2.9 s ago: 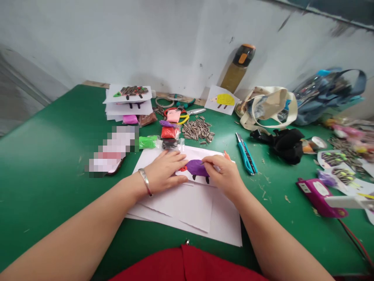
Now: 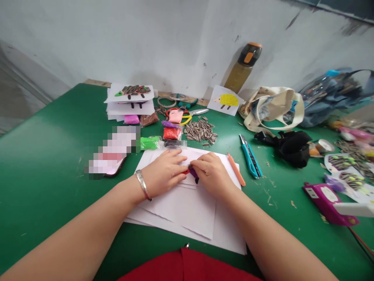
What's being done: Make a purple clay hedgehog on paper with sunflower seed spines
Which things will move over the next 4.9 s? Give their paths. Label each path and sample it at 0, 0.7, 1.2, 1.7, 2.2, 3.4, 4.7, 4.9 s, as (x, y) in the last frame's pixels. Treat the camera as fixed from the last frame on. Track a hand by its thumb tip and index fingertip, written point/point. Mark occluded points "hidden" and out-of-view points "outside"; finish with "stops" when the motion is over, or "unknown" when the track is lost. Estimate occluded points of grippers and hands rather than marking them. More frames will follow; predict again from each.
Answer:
striped sunflower seed: hidden hidden (205, 144) (206, 144) (194, 166) (191, 167) (194, 167) (194, 167)
right hand: (195, 164)/(190, 171) (207, 157)/(201, 155) (215, 146)/(208, 147) (212, 146)/(207, 148) (199, 166)/(193, 169) (195, 168)/(191, 174) (199, 165)/(194, 167) (199, 165)/(193, 168)

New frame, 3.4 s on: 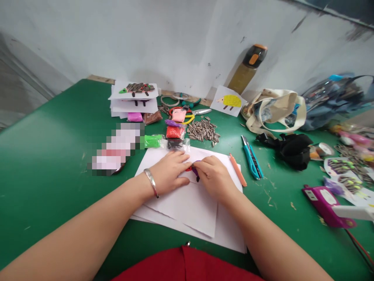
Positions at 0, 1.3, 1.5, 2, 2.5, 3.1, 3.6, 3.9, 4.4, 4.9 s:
striped sunflower seed: hidden hidden hidden hidden hidden hidden (211, 138) (210, 138) (201, 164) (197, 168)
right hand: (198, 167)/(193, 173) (202, 164)/(197, 166) (202, 164)/(196, 167) (201, 165)/(195, 168) (204, 162)/(200, 162) (219, 150)/(212, 150) (215, 142)/(211, 142) (216, 145)/(210, 145) (206, 167)/(200, 168) (203, 169)/(196, 172)

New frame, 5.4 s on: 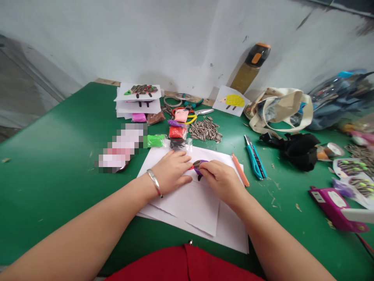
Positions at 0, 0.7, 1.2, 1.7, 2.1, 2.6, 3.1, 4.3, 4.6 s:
right hand: (202, 169)/(198, 171) (201, 169)/(198, 175) (203, 167)/(201, 170) (206, 167)/(205, 173) (206, 166)/(205, 172) (208, 164)/(207, 171) (208, 163)/(207, 171) (222, 148)/(216, 151) (221, 140)/(216, 141)

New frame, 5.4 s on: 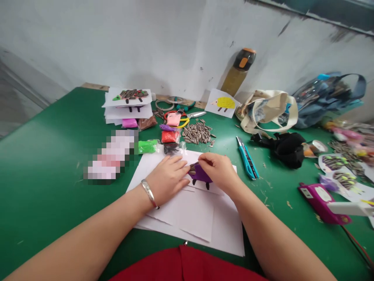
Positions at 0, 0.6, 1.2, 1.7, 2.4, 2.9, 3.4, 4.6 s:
striped sunflower seed: hidden hidden hidden hidden (211, 134) (203, 165) (197, 166) (197, 168)
right hand: (203, 161)/(198, 164) (200, 162)/(195, 168) (204, 163)/(200, 168) (202, 165)/(198, 172) (215, 138)/(210, 137) (208, 164)/(203, 165) (201, 166)/(197, 169) (202, 168)/(200, 175)

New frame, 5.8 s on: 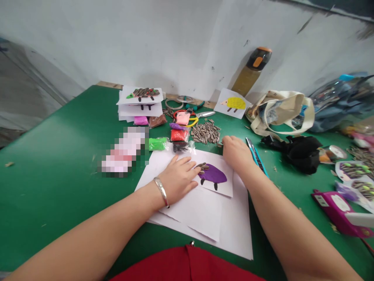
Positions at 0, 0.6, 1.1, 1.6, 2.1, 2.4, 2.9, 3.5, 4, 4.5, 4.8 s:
striped sunflower seed: (220, 144) (208, 168) (206, 168) (204, 169) (206, 169) (206, 169) (206, 169) hidden hidden hidden hidden
striped sunflower seed: hidden hidden hidden hidden hidden hidden (220, 146) (218, 142) (216, 142) (215, 168) (206, 171)
right hand: (229, 145)/(223, 145) (214, 169)/(207, 170) (211, 170)/(206, 173) (209, 170)/(207, 178) (214, 169)/(211, 175) (212, 170)/(211, 179) (231, 152)/(224, 153) (222, 144)/(217, 146) (222, 147)/(216, 147) (219, 167)/(215, 170) (213, 172)/(205, 172)

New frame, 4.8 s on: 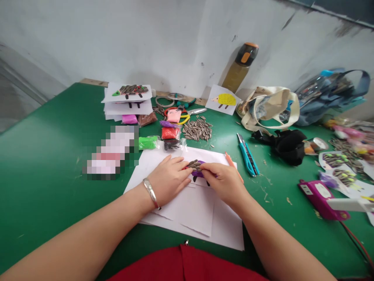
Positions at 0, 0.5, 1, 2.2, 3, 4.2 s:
striped sunflower seed: hidden hidden hidden hidden (203, 136) (196, 173)
right hand: (205, 170)/(196, 170) (203, 170)/(197, 172) (203, 170)/(198, 173) (207, 165)/(203, 168) (206, 138)/(203, 141) (202, 173)/(198, 175)

